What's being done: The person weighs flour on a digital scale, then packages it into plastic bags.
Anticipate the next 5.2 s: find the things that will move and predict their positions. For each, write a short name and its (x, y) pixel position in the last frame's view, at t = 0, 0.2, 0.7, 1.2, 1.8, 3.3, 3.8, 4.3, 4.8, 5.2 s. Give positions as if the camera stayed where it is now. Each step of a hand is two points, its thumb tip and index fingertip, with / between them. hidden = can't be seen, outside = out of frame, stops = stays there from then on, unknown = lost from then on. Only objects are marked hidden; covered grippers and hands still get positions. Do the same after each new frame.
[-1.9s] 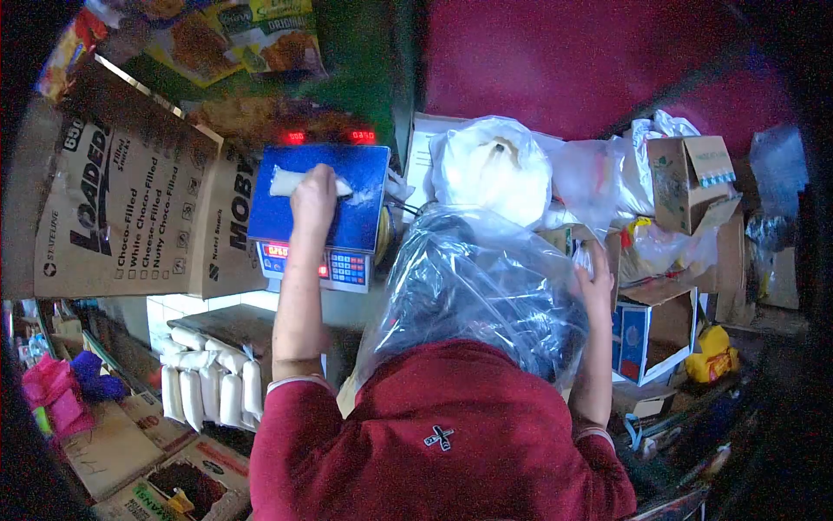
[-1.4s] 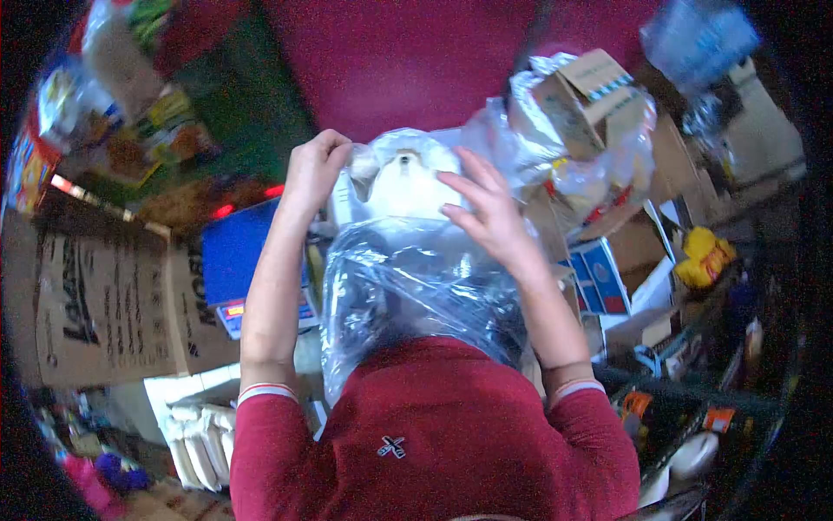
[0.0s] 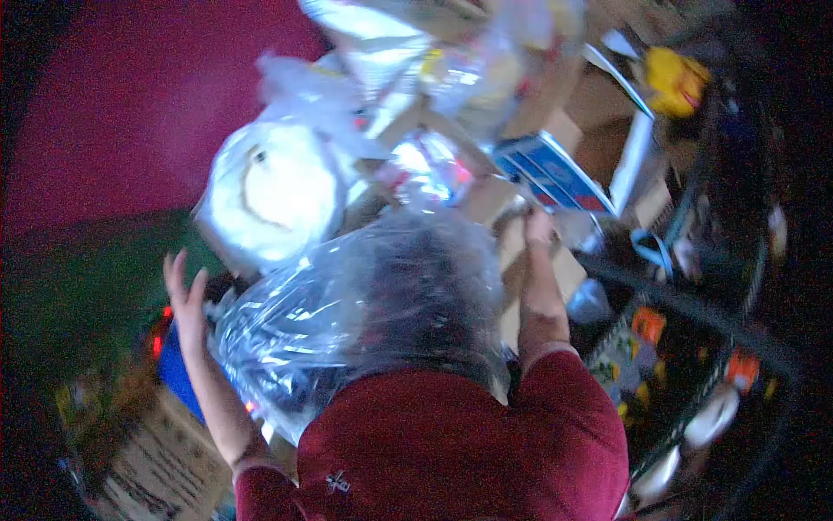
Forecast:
left hand: (200, 274)/(184, 252) (195, 251)/(172, 229) (181, 219)/(161, 209) (159, 225)/(147, 219) (147, 241)/(139, 236) (147, 246)/(138, 239) (145, 246)/(136, 240) stops
right hand: (527, 211)/(531, 208) (524, 220)/(533, 199) (250, 192)/(244, 190) (277, 184)/(274, 182) (268, 179)/(271, 160) (274, 150)/(265, 144) (265, 177)/(260, 171) (272, 173)/(271, 165) (269, 200)/(266, 188) (295, 161)/(295, 149)

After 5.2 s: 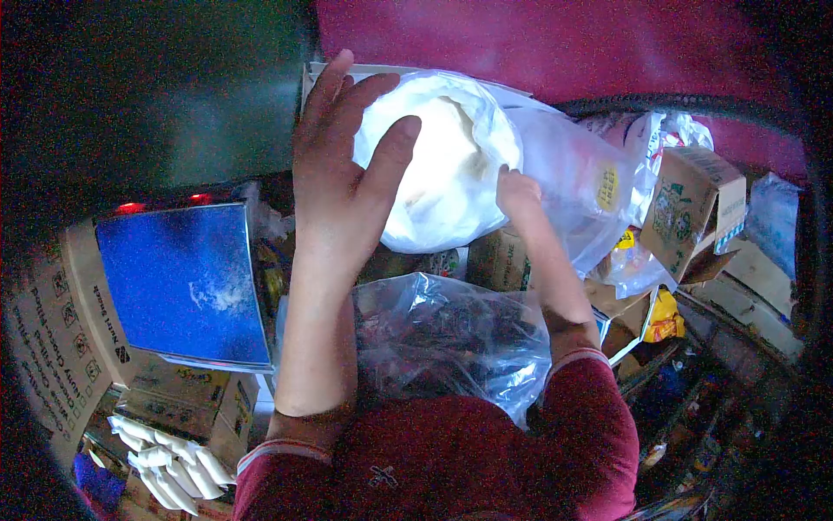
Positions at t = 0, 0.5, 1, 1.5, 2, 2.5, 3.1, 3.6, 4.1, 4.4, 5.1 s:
left hand: (409, 129)/(384, 86) (409, 129)/(384, 84) (414, 129)/(391, 84) (419, 131)/(394, 87) (414, 132)/(393, 86) (420, 133)/(400, 89) (420, 135)/(400, 89) (421, 135)/(400, 92) (423, 135)/(402, 91) (424, 131)/(403, 87) (410, 135)/(398, 107)
right hand: (506, 186)/(507, 171) (480, 149)/(484, 129) (464, 177)/(461, 161) (438, 186)/(455, 167) (429, 183)/(445, 158) (428, 186)/(441, 157) (441, 179)/(438, 150) (434, 181)/(437, 149) (429, 182)/(439, 150) (434, 186)/(450, 154) (596, 317)/(638, 294)

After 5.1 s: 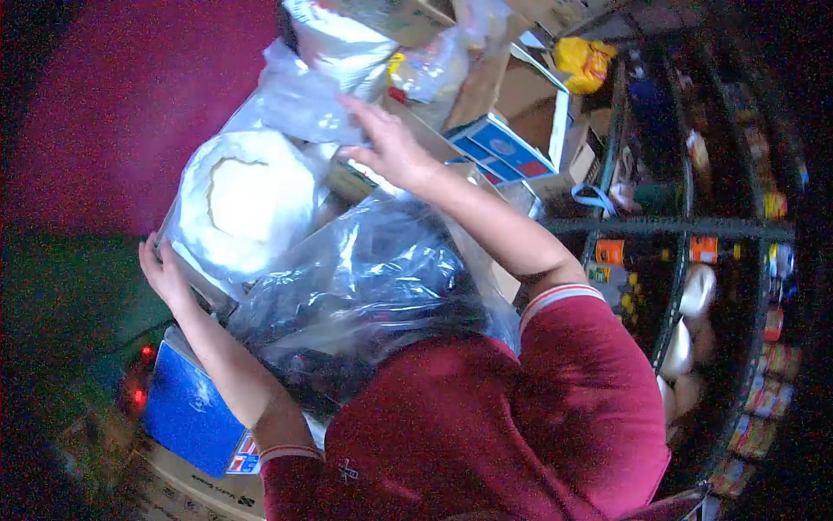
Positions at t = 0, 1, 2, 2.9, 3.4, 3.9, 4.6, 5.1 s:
cut-bottle scoop with black cap: hidden hidden hidden (242, 165) (209, 172) (227, 177) (253, 184) (269, 162)
left hand: (164, 239)/(154, 234) (131, 275)/(132, 259) (207, 219)/(167, 216) (183, 240)/(177, 235) (184, 219)/(179, 211) (186, 239)/(157, 235) (208, 243)/(212, 241) (180, 245)/(188, 240)
right hand: (345, 157)/(343, 100) (544, 160)/(553, 148) (260, 183)/(263, 164) (279, 172)/(288, 158) (248, 181)/(255, 163) (285, 166)/(288, 146) (271, 174)/(270, 178) (287, 148)/(287, 149)

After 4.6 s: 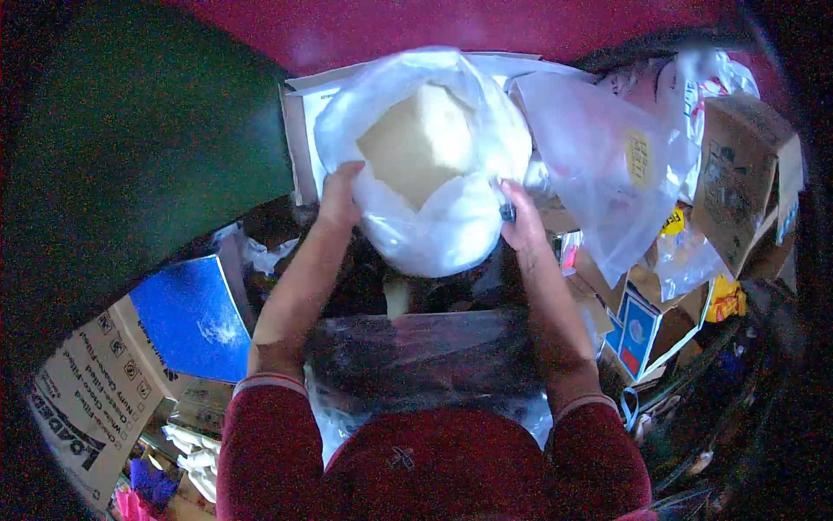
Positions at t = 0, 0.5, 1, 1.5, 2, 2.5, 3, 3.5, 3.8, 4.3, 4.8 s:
large white sack of flour: (424, 159) (430, 152) (434, 151) (448, 167) (429, 155) (421, 153) (423, 142) (421, 172) (424, 149) stops
cut-bottle scoop with black cap: (502, 208) (543, 214) (528, 186) (488, 165) (456, 150) (443, 165) stops
left hand: (362, 164)/(365, 158) (330, 140)/(340, 134) (370, 134)/(325, 86) (379, 151)/(371, 141) (346, 108)/(344, 122) (399, 135)/(374, 94) (386, 119)/(353, 80) (365, 131)/(362, 108) (354, 105)/(355, 94) (364, 99)/(364, 103) (361, 98)/(358, 104)
right hand: (504, 184)/(492, 177) (547, 185)/(538, 175) (520, 197)/(537, 164) (509, 226)/(510, 192) (456, 169)/(470, 150) (439, 107)/(448, 64) (470, 95)/(460, 65) (475, 137)/(467, 123) (465, 76)/(451, 64) (467, 164)/(508, 130) (519, 155)/(502, 148)

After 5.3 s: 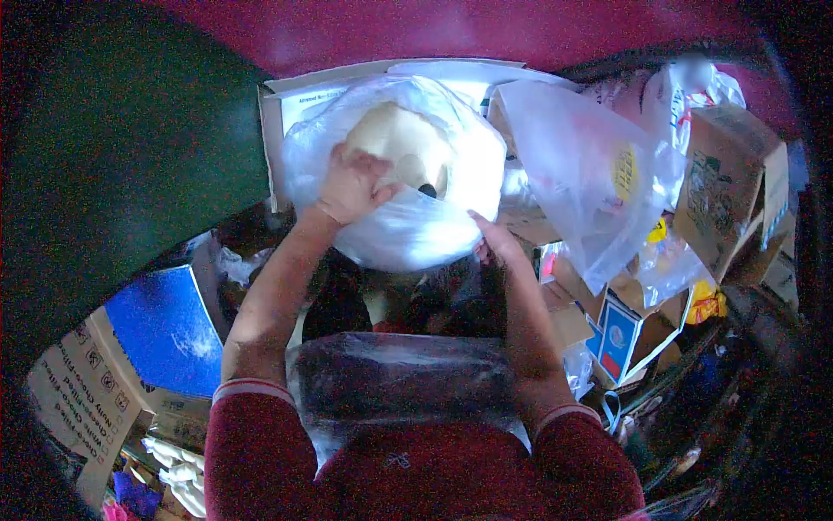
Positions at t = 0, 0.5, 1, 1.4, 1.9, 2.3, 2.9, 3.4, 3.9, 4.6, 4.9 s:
large white sack of flour: (397, 169) (397, 166) (399, 168) (400, 147) (405, 160) (395, 152) stops
small clear plastic bag: hidden hidden hidden hidden hidden hidden hidden hidden (530, 276) (517, 270) (550, 276)
left hand: (391, 188)/(384, 166) (344, 227)/(337, 225) (329, 185)/(328, 191) (317, 166)/(325, 155) (343, 166)/(298, 128) (295, 114)/(286, 108) (315, 182)/(297, 122) (541, 265)/(559, 145) (449, 309)/(438, 246) (444, 259)/(430, 208) (453, 282)/(453, 227)
right hand: (470, 217)/(467, 230) (468, 222)/(458, 214) (468, 213)/(451, 200) (452, 199)/(438, 189) (479, 218)/(488, 211) (436, 220)/(478, 196) (437, 219)/(477, 189) (757, 409)/(781, 327) (539, 290)/(538, 285) (530, 268)/(531, 265) (562, 283)/(557, 281)

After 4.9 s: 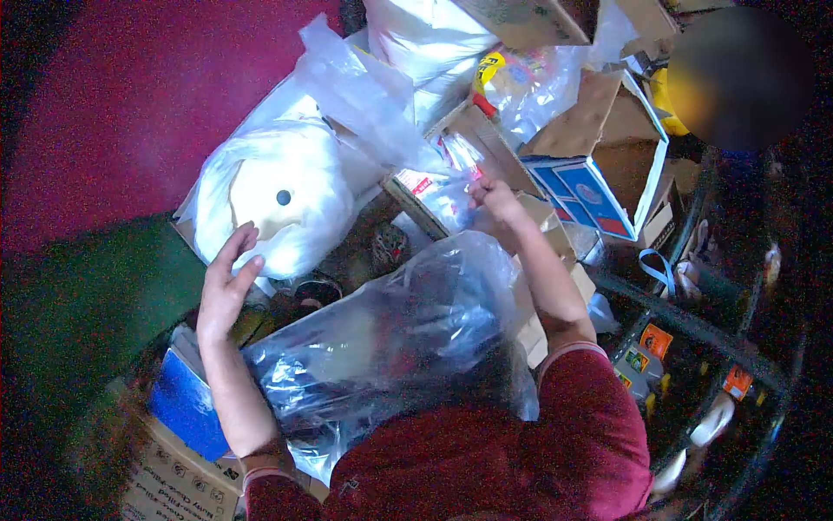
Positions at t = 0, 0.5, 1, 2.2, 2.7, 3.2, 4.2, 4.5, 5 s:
small clear plastic bag: (456, 190) (312, 240) (259, 299) (268, 209) (272, 211) (228, 231) (256, 242) stops
left hand: (260, 261)/(248, 227) (261, 281)/(282, 241) (223, 283)/(204, 231) (216, 238)/(221, 233) (244, 250)/(246, 245) (172, 250)/(187, 255) (259, 241)/(249, 242) (236, 242)/(225, 242) (238, 252)/(241, 231)
right hand: (470, 188)/(468, 190) (349, 160)/(344, 169) (278, 298)/(283, 294) (308, 163)/(307, 162) (301, 172)/(300, 173) (278, 196)/(276, 191) (249, 232)/(251, 229) (255, 236)/(261, 230) (263, 227)/(262, 219)

